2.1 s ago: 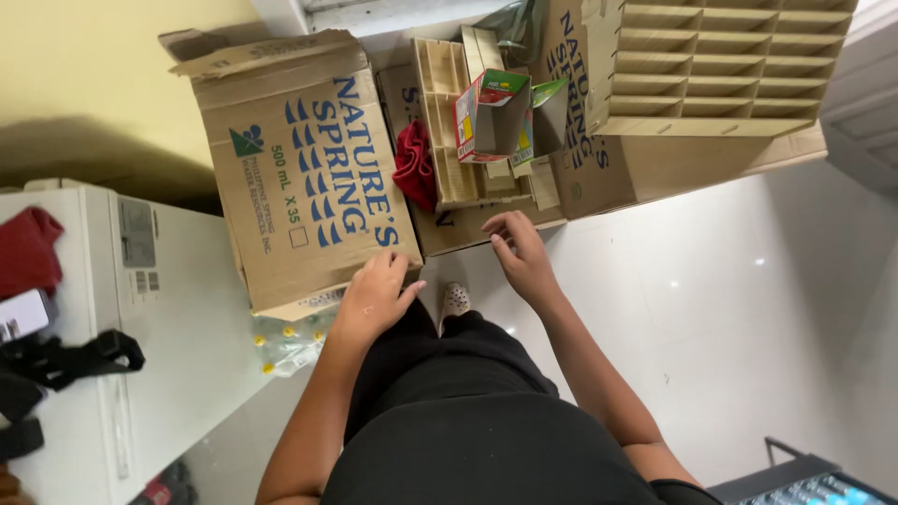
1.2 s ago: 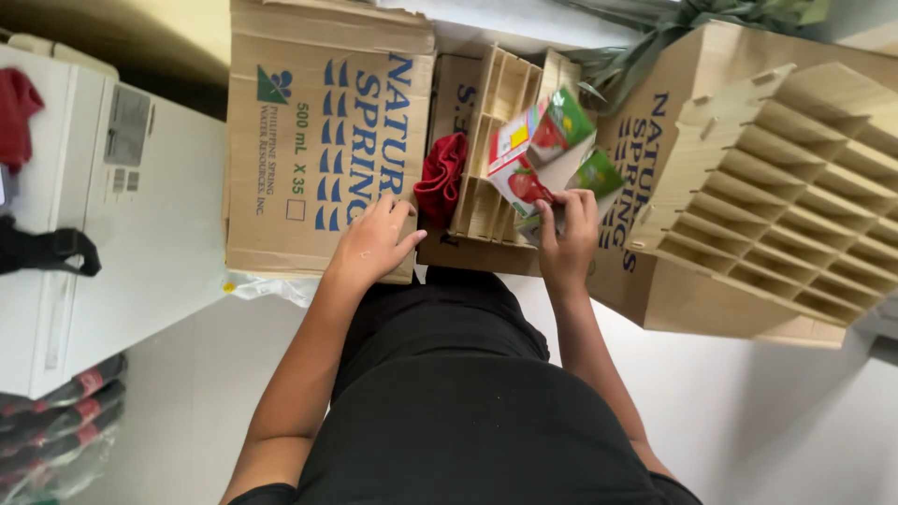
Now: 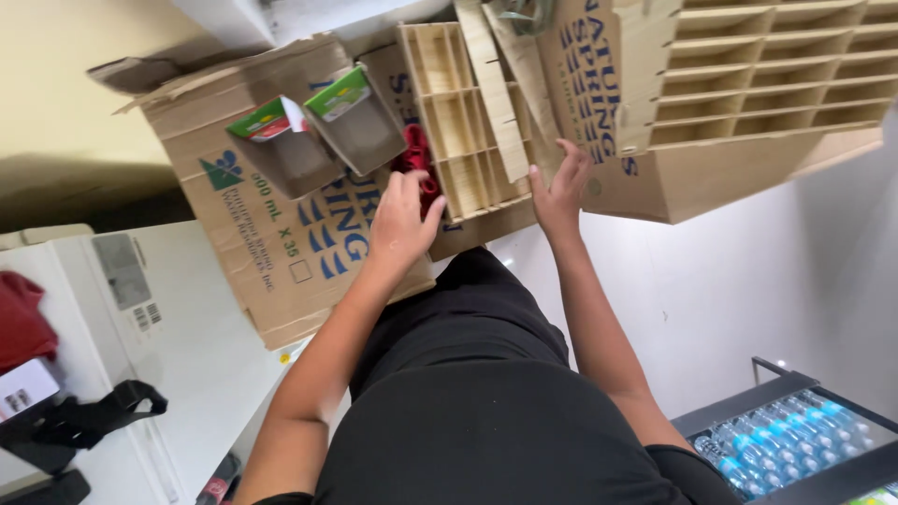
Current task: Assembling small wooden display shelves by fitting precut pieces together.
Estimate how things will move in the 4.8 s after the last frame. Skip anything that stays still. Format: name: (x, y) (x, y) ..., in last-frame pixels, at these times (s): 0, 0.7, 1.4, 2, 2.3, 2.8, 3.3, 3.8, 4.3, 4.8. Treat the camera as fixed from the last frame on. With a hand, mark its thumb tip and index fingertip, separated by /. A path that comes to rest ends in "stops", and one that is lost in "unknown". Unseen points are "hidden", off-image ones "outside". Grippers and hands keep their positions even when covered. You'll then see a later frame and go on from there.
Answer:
small wooden shelf frame: (466, 123) (468, 117) (467, 153) (461, 152) (463, 158) (463, 155) (474, 154) stops
bunch of slotted wooden slats: (505, 87) (536, 89) (545, 117) stops
wooden divider slat: hidden (495, 113) (495, 113) (473, 152) (478, 162) (480, 154) (489, 154) (569, 121) (560, 139) (560, 139)
left hand: (443, 200)/(423, 175) (474, 171)/(452, 151) (446, 205)/(428, 191) (444, 221)/(423, 197) (445, 224)/(428, 199) (443, 227)/(425, 202) (468, 208)/(441, 170) (456, 203)/(450, 175) (450, 206)/(446, 161) (457, 201)/(445, 157)
right hand: (536, 169)/(559, 140) (508, 158)/(528, 105) (542, 170)/(543, 145) (468, 180)/(478, 179) (479, 178)/(480, 179) (480, 182)/(478, 175) (484, 169)/(480, 155) (559, 146)/(556, 128) (473, 178)/(486, 181) (484, 179)/(496, 181)

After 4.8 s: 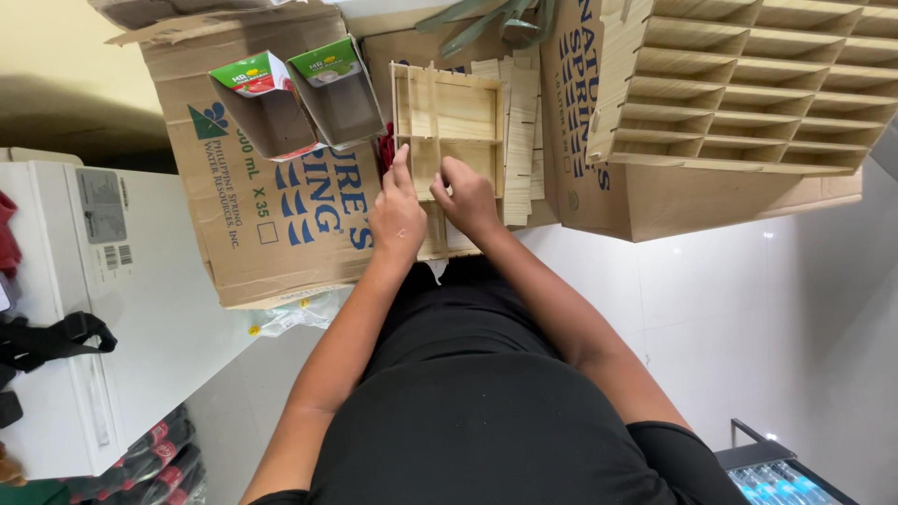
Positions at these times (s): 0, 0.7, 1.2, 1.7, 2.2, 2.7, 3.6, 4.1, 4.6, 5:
small wooden shelf frame: (449, 157) (449, 161) (448, 158) (443, 158) (437, 156) (431, 161) (427, 160) (424, 161) stops
wooden divider slat: (436, 157) (527, 127) (514, 140) hidden hidden hidden hidden hidden hidden hidden
wooden divider slat: (411, 154) (411, 154) (414, 158) (521, 127) (520, 128) hidden hidden hidden hidden hidden
left hand: (410, 192)/(400, 145) (407, 193)/(390, 178) (404, 193)/(390, 165) (383, 192)/(388, 186) (389, 204)/(385, 194) (409, 211)/(403, 203) (425, 207)/(417, 199) (425, 213)/(412, 205) (393, 210)/(395, 209) (397, 218)/(394, 212)
right hand: (438, 173)/(450, 176) (524, 149)/(529, 150) (407, 170)/(420, 176) (516, 151)/(519, 169) (476, 161)/(476, 165) (423, 207)/(417, 196) (423, 212)/(427, 193) (415, 219)/(418, 199) (423, 212)/(421, 209) (422, 215)/(417, 211)

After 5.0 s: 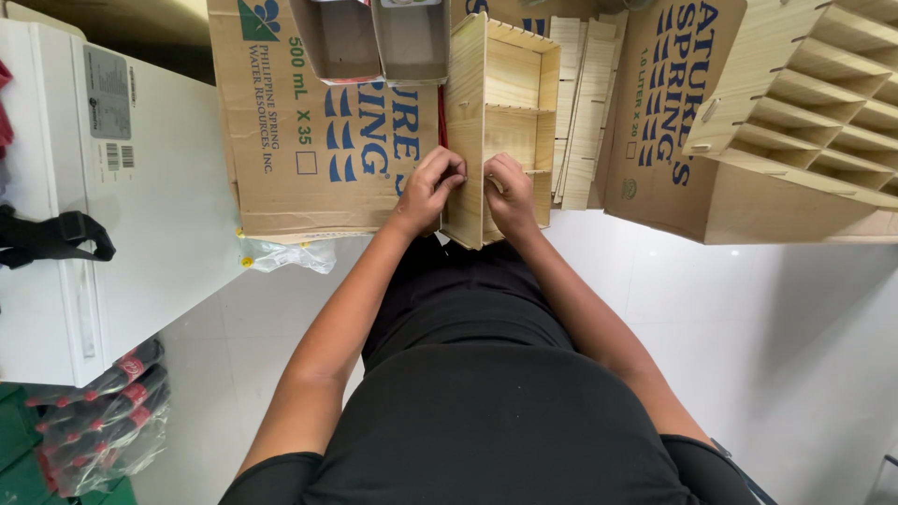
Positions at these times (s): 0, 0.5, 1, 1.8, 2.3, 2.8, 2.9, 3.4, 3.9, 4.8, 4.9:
small white rubber ring: hidden hidden hidden hidden (406, 154) (402, 161) (401, 162) (396, 170) stops
small white rubber ring: hidden hidden hidden hidden hidden hidden hidden (486, 102) (485, 110) (485, 122) (476, 127)
left hand: (460, 178)/(459, 170) (449, 180)/(458, 173) (452, 174)/(459, 169) (445, 179)/(452, 175) (402, 148)/(402, 152) (390, 162)/(386, 159) (388, 161)/(386, 160) (482, 122)/(483, 94) (505, 110)/(501, 99) (474, 119)/(478, 117) (467, 125)/(465, 127)
right hand: (485, 180)/(484, 175) (484, 180)/(485, 173) (482, 181)/(484, 174) (477, 179)/(482, 174) (478, 181)/(484, 174) (464, 150)/(469, 135) (453, 164)/(469, 134) (500, 165)/(503, 147) (517, 171)/(518, 146) (528, 174)/(526, 151) (531, 174)/(526, 153)

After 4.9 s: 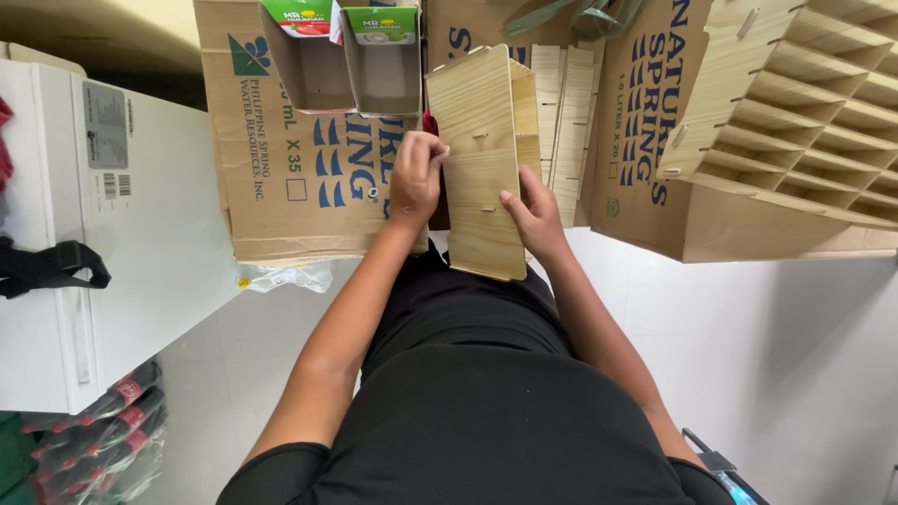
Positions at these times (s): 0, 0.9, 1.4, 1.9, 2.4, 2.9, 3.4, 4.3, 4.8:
small wooden shelf frame: (483, 157) (476, 150) (494, 153) (489, 152) (475, 164) (473, 162) (480, 167) (475, 170) (524, 142)
small white rubber ring: (445, 150) (406, 170) (384, 181) stops
left hand: (440, 148)/(438, 150) (399, 189)/(398, 186) (461, 270)/(461, 237) (461, 260)/(452, 245) (468, 157)/(448, 135) (487, 169)/(447, 138) (476, 177)/(450, 146) (472, 185)/(452, 126) (465, 145)/(459, 92)
right hand: (503, 193)/(498, 173) (490, 181)/(486, 169) (523, 170)/(517, 151) (512, 169)/(505, 154) (488, 188)/(486, 177) (469, 159)/(462, 133) (475, 148)/(456, 138) (522, 168)/(529, 149) (587, 143)/(594, 109)

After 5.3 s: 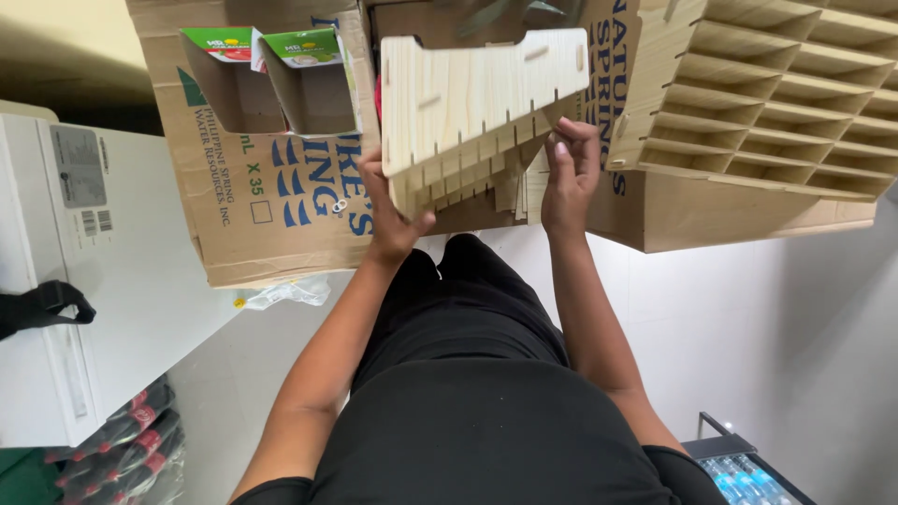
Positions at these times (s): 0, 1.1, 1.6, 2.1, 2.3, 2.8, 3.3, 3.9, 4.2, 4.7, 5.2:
small wooden shelf frame: (474, 119) (496, 165) (491, 167) (475, 155) (475, 149) (485, 144) (488, 143) (487, 142) (483, 137) (472, 165) (469, 186)
small white rubber ring: hidden hidden hidden hidden hidden hidden hidden (445, 209) (436, 219) (350, 205) hidden
left hand: (433, 203)/(391, 166) (456, 254)/(425, 195) (459, 264)/(424, 203) (438, 237)/(426, 201) (446, 237)/(430, 204) (448, 231)/(436, 193) (441, 202)/(441, 194) (435, 202)/(435, 196) (428, 223)/(427, 218) (349, 204)/(344, 206) (360, 222)/(352, 215)
right hand: (555, 145)/(560, 121) (429, 228)/(432, 213) (444, 237)/(452, 219) (436, 234)/(446, 225) (442, 220)/(451, 218) (455, 216)/(456, 210) (459, 214)/(455, 205) (458, 218)/(455, 205) (452, 218)/(453, 215) (448, 214)/(443, 209) (457, 175)/(445, 167)

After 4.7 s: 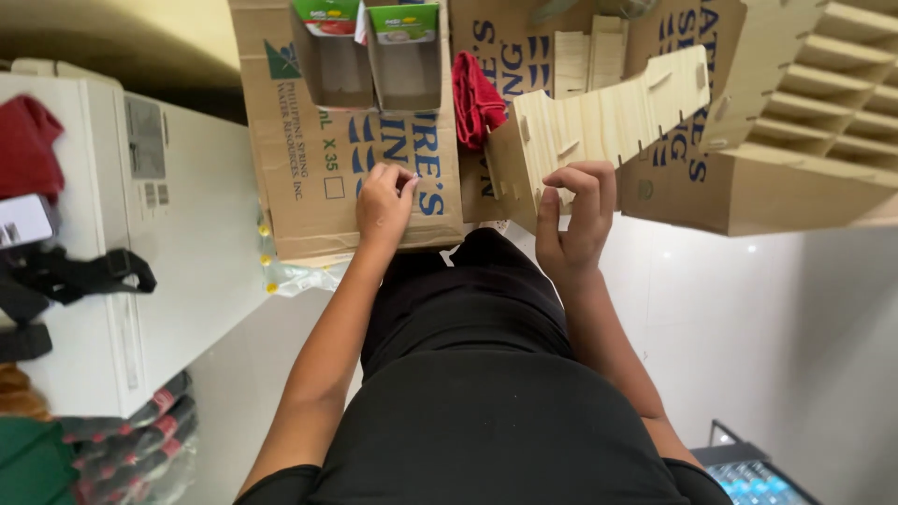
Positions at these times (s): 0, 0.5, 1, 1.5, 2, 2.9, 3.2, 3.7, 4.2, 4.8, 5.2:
small wooden shelf frame: (586, 135) (578, 157) (578, 152) (578, 141) (570, 133) (583, 138) (579, 145) (586, 152) (600, 159) (596, 156) (583, 151)
small white rubber ring: hidden hidden hidden hidden (513, 114) (454, 153) (439, 163) (400, 174) stops
left hand: (415, 178)/(409, 180) (431, 196)/(422, 189) (503, 143)/(505, 137) (510, 142)/(506, 142) (501, 139)/(504, 127) (521, 144)/(496, 134) (443, 162)/(436, 159) (399, 182)/(397, 178) (553, 189)/(551, 168) (530, 182)/(521, 181) (406, 204)/(399, 202)
right hand: (551, 186)/(551, 179) (564, 146)/(556, 136) (555, 136)/(548, 122) (547, 133)/(545, 117) (522, 133)/(534, 115) (526, 124)/(542, 111) (540, 132)/(549, 131) (581, 157)/(566, 147) (575, 167)/(573, 162) (569, 170)/(569, 162) (560, 155)/(559, 154)

